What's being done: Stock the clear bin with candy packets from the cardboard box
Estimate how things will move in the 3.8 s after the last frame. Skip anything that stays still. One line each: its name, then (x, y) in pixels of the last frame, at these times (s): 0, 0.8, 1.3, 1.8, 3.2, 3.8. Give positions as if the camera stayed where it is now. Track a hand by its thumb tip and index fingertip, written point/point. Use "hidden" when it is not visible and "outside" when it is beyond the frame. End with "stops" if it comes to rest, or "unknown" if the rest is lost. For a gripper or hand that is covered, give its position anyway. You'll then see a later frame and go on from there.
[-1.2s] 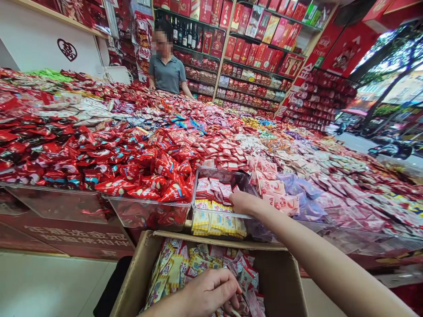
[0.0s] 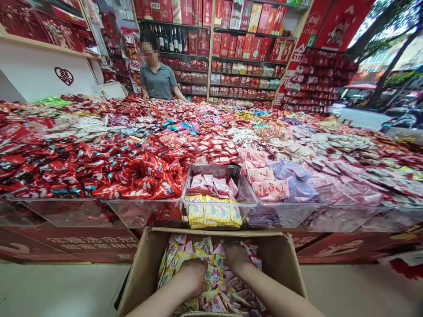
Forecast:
red-edged white candy packet: hidden (206, 252) (216, 239) (214, 243) (213, 245) (213, 248)
left hand: (207, 289)/(208, 273) (215, 256)/(217, 250) (216, 248)/(216, 232) (214, 239)/(211, 225) (213, 246)/(216, 234) (212, 246)/(216, 235)
right hand: (229, 258)/(226, 250) (215, 264)/(211, 261) (225, 248)/(228, 231) (228, 241)/(228, 242) (227, 189)/(223, 183) (217, 197)/(214, 186)

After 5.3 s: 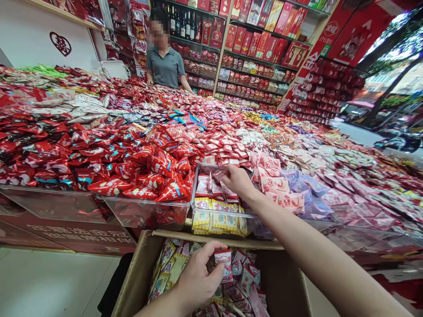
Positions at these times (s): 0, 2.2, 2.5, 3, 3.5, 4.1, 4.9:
red-edged white candy packet: (224, 265) (227, 268) (227, 270) (227, 271) (227, 270) (227, 272) (227, 277)
left hand: (223, 263)/(228, 250) (221, 278)/(232, 261) (221, 276)/(232, 261) (221, 275)/(231, 261) (221, 276)/(233, 264) (222, 277)/(234, 266) (222, 282)/(234, 273)

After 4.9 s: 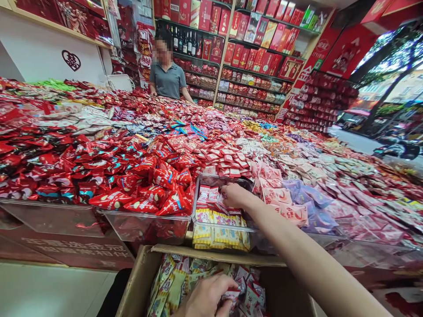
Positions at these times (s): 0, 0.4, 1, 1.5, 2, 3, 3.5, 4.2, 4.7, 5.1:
red-edged white candy packet: (230, 298) (230, 298) (231, 285) (227, 266) (240, 202) hidden hidden hidden hidden hidden
red-edged white candy packet: hidden hidden hidden hidden hidden hidden hidden (229, 298) (238, 290) (237, 284)
red-edged pink candy packet: hidden hidden hidden hidden hidden hidden hidden outside outside (211, 312)
left hand: (225, 305)/(238, 293) (226, 305)/(238, 292) (226, 283)/(227, 262) (223, 261)/(220, 249) (222, 261)/(221, 255) (225, 290)/(231, 286) (212, 314)/(216, 299) (226, 307)/(228, 281) (222, 302)/(236, 273) (237, 277)/(233, 285)
right hand: (225, 202)/(223, 195) (226, 213)/(224, 194) (219, 185)/(219, 186) (234, 281)/(234, 286) (247, 216)/(247, 212) (228, 190)/(225, 193) (249, 297)/(242, 284) (237, 302)/(234, 297) (245, 297)/(241, 283) (243, 282)/(244, 284)

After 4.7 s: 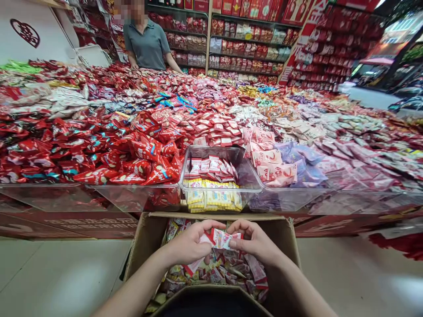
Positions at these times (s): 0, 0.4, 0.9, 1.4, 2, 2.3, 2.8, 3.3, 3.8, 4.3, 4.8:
red-edged white candy packet: (225, 240) (224, 235) (221, 232) (228, 163) (223, 162) hidden hidden hidden hidden hidden hidden
red-edged pink candy packet: (194, 266) (199, 256) (196, 250) (198, 248) (204, 240) (202, 236) (218, 231) (223, 229) (217, 234) (203, 216) (201, 221)
left hand: (211, 249)/(224, 228) (223, 230)/(220, 237) (214, 220)/(212, 228) (213, 221)/(212, 230) (211, 224)/(211, 230) (207, 228)/(210, 231) (210, 217)/(212, 212) (218, 232)/(217, 218) (211, 220)/(211, 212) (204, 213)/(207, 207) (193, 207)/(207, 207)
right hand: (230, 244)/(229, 235) (228, 233)/(231, 235) (232, 244)/(228, 235) (235, 166)/(237, 170) (228, 171)/(227, 174) (223, 167)/(223, 171) (218, 242)/(218, 245) (235, 236)/(228, 218) (234, 242)/(225, 232) (221, 173)/(221, 176) (215, 226)/(209, 207)

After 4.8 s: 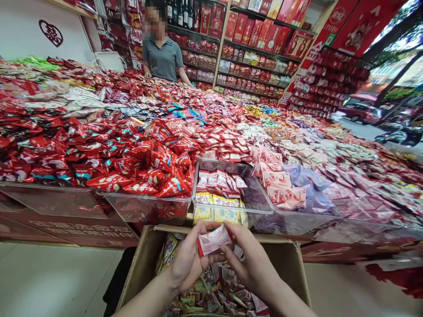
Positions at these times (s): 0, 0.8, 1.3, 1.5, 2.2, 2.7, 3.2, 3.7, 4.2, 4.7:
red-edged pink candy packet: (214, 240) (228, 241) (246, 199) (230, 173) hidden hidden hidden hidden hidden hidden
yellow candy packet: hidden hidden hidden hidden hidden hidden hidden (213, 276) (227, 251) (227, 252)
left hand: (205, 223)/(220, 224) (228, 244)/(216, 240) (222, 247)/(220, 249) (226, 254)/(221, 252) (228, 268)/(228, 264) (208, 288)/(211, 284) (201, 277)/(204, 269) (214, 290)/(215, 275) (237, 265)/(236, 256) (234, 266)/(235, 266)
right hand: (228, 247)/(224, 225) (236, 263)/(239, 249) (254, 216)/(249, 212) (238, 177)/(234, 180) (236, 178)/(232, 180) (241, 270)/(239, 274) (211, 280)/(207, 260) (214, 268)/(214, 271) (239, 240)/(239, 246) (243, 244)/(241, 246)

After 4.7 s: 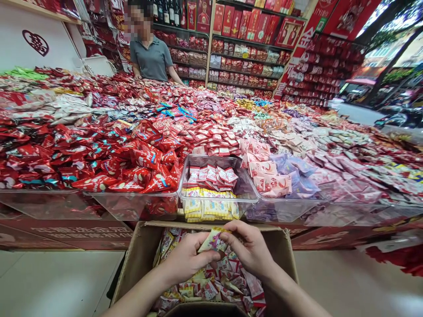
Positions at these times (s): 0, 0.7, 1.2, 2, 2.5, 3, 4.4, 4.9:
pink and white candy packet: hidden hidden hidden hidden hidden (223, 256) (197, 169) hidden
left hand: (220, 254)/(222, 254) (216, 260)/(223, 253) (217, 266)/(223, 257) (200, 252)/(201, 242) (208, 241)/(210, 247) (222, 255)/(221, 228) (210, 243)/(213, 235) unknown
right hand: (226, 232)/(225, 235) (238, 189)/(231, 191) (232, 188)/(229, 192) (218, 257)/(212, 253) (219, 256)/(209, 251) (233, 243)/(223, 231) (201, 173)/(200, 174) (191, 175)/(192, 176)

